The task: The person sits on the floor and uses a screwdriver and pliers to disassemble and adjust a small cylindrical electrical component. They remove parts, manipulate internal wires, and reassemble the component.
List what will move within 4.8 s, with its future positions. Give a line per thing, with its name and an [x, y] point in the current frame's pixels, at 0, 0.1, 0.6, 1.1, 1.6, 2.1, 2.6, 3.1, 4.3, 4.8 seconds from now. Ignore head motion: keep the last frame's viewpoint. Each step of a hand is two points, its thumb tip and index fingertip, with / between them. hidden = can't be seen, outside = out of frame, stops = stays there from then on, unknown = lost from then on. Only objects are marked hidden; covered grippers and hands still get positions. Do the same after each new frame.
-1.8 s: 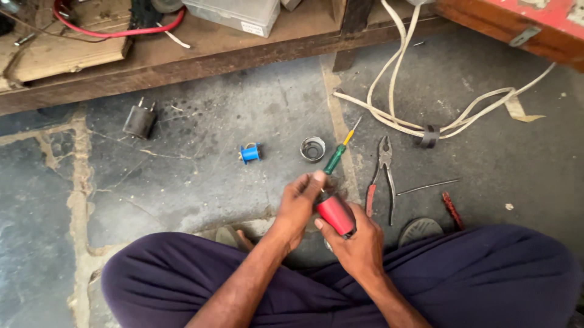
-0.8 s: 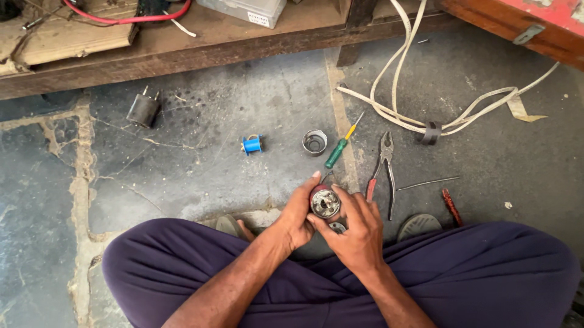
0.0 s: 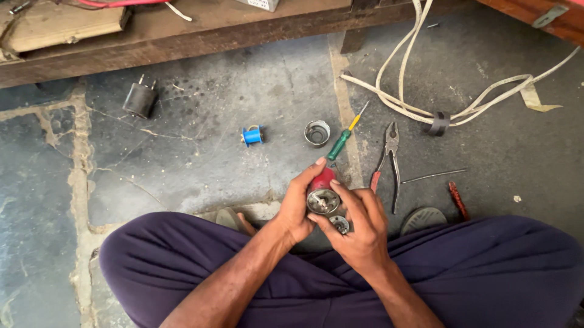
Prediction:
red cylindrical electrical component: [322, 193] [322, 194] [325, 195] [328, 197] [328, 197] [328, 190] [318, 180] [309, 178] [303, 178] [303, 177]
green and yellow screwdriver: [346, 135] [346, 135] [346, 135] [346, 135] [346, 135] [346, 135] [346, 135] [346, 135] [351, 180] [339, 175]
left hand: [319, 161]/[329, 178] [318, 161]/[330, 177] [319, 161]/[331, 180] [325, 164]/[338, 181] [326, 163]/[337, 183] [319, 161]/[340, 182] [322, 167]/[281, 132] [309, 193]/[312, 160] stops
right hand: [314, 216]/[334, 184] [314, 217]/[334, 184] [316, 217]/[336, 183] [316, 218]/[339, 184] [316, 218]/[339, 184] [319, 212]/[341, 175] [319, 204]/[335, 171] [337, 189]/[319, 161] [351, 188]/[357, 167] [338, 184]/[344, 169]

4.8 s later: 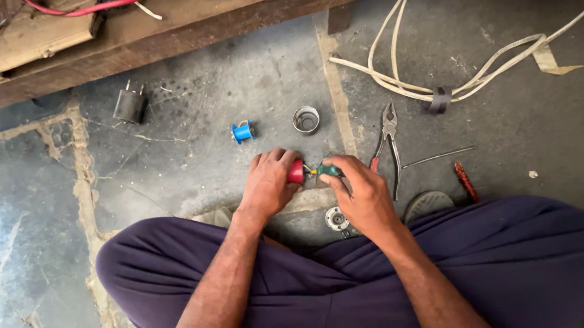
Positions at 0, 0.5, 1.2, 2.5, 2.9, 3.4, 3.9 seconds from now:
red cylindrical electrical component: [293, 172] [293, 173] [298, 175] [312, 175] stops
green and yellow screwdriver: [323, 170] [322, 170] [336, 164] [374, 136] [374, 137] [396, 181] [377, 186]
left hand: [299, 190]/[299, 158] [300, 191]/[299, 159] [299, 192]/[301, 156] [323, 202]/[323, 160] [324, 205]/[323, 159] [322, 199]/[319, 154] [320, 200]/[319, 154]
right hand: [323, 179]/[328, 163] [320, 179]/[330, 163] [336, 167]/[347, 155] [398, 134]/[408, 129] [397, 133]/[407, 129] [438, 196]/[464, 180] [394, 207]/[430, 199]

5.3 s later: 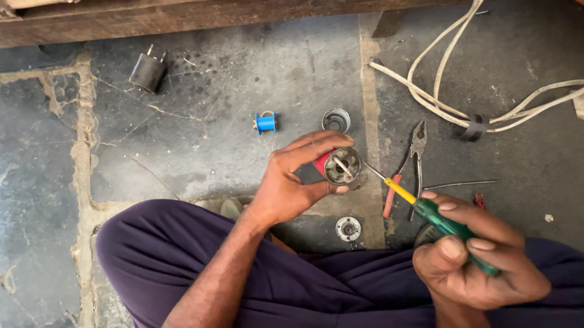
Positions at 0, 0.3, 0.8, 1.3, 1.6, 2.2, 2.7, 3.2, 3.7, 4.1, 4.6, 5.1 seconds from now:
red cylindrical electrical component: [339, 166] [338, 165] [338, 168] [321, 170] [315, 172] [317, 171] [322, 171] [324, 173] [326, 175] hidden hidden hidden
green and yellow screwdriver: [425, 208] [420, 207] [416, 209] [415, 193] [371, 181] [358, 175] [357, 172] [355, 168] [354, 169] [357, 167] [349, 165] [348, 165]
pliers with red grip: [414, 156] [414, 156] [414, 156] [414, 156] [414, 156] [414, 156] [414, 156] [414, 156] [414, 156] [414, 156] [414, 156] [404, 173]
left hand: [342, 192]/[349, 144] [342, 191]/[349, 143] [341, 191]/[348, 145] [323, 183]/[333, 146] [314, 185]/[326, 155] [317, 184]/[329, 153] [337, 185]/[332, 148] [338, 175]/[341, 163] [331, 170]/[331, 161] [339, 174]/[346, 160] [340, 176]/[337, 166] [336, 174]/[334, 165]
right hand: [452, 231]/[490, 238] [442, 231]/[483, 238] [444, 230]/[484, 234] [435, 204]/[468, 201] [373, 181]/[390, 174] [353, 176]/[364, 167] [352, 173]/[365, 164] [348, 171]/[363, 160] [353, 170]/[366, 159] [354, 168]/[367, 158] [385, 164]/[414, 151] [394, 183]/[393, 177]

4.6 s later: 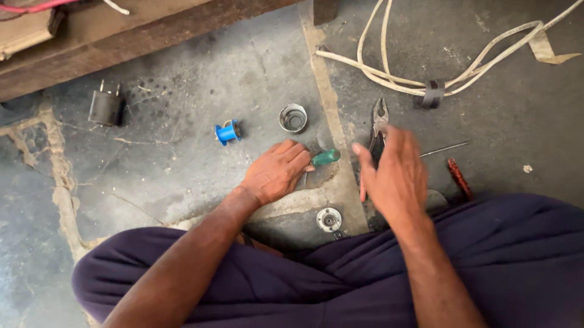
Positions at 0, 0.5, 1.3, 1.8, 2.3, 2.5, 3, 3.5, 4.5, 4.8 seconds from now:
green and yellow screwdriver: [319, 159] [318, 159] [317, 163] [312, 159] [307, 158] [308, 158] [309, 161] [311, 159] [303, 157] [295, 153]
pliers with red grip: [379, 133] [378, 156] [463, 240] [391, 163] [398, 156] [393, 156] [389, 157] [376, 163] [357, 164] [371, 155]
left hand: [312, 171]/[308, 163] [309, 171]/[305, 162] [307, 172]/[302, 165] [304, 170]/[301, 161] [300, 172]/[298, 165] [300, 171]/[298, 166] [300, 172]/[301, 165] [304, 172]/[303, 164] [293, 172]/[292, 165] [290, 166]/[289, 159]
right hand: [353, 152]/[380, 133] [368, 169]/[370, 162] [387, 208]/[470, 162] [372, 197]/[406, 148] [374, 196]/[411, 146] [370, 197]/[406, 146] [368, 198]/[404, 144] [360, 199]/[393, 148] [349, 201]/[373, 150] [357, 196]/[383, 145]

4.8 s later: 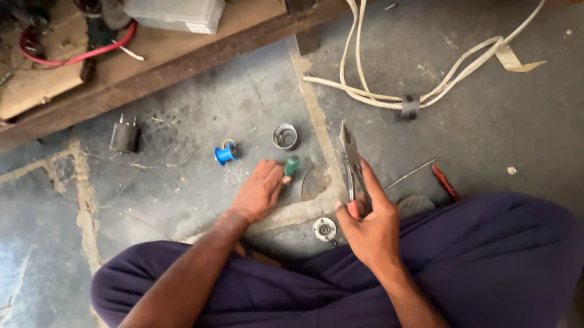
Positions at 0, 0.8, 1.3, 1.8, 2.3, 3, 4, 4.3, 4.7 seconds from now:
pliers with red grip: [352, 167] [342, 174] [317, 177] [325, 189] [355, 165] [340, 169] [332, 176] [312, 176] [322, 171]
right hand: [343, 205]/[362, 157] [336, 205]/[356, 159] [319, 213]/[328, 161] [329, 220]/[339, 173] [341, 198]/[365, 155] [332, 202]/[353, 157] [325, 204]/[346, 157] [316, 208]/[326, 160] [317, 204]/[330, 151]

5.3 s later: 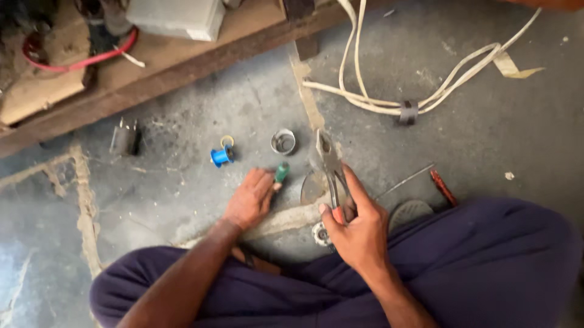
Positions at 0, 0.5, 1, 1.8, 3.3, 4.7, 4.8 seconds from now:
red cylindrical electrical component: hidden hidden hidden [273, 198] [207, 272] [199, 266] [198, 267]
green and yellow screwdriver: [280, 175] [283, 181] [285, 180] [300, 193] [328, 171] [325, 175] [325, 175]
pliers with red grip: [332, 173] [302, 184] [305, 182] [328, 154] stops
left hand: [276, 190]/[276, 180] [278, 193]/[279, 183] [279, 196]/[279, 187] [282, 214]/[279, 185] [224, 297]/[199, 251] [217, 308]/[200, 240] [215, 309]/[199, 238]
right hand: [327, 210]/[345, 167] [314, 221]/[320, 178] [315, 223]/[324, 181] [301, 198]/[306, 186] [354, 181]/[343, 177] [341, 189]/[338, 179] [341, 189]/[338, 178]

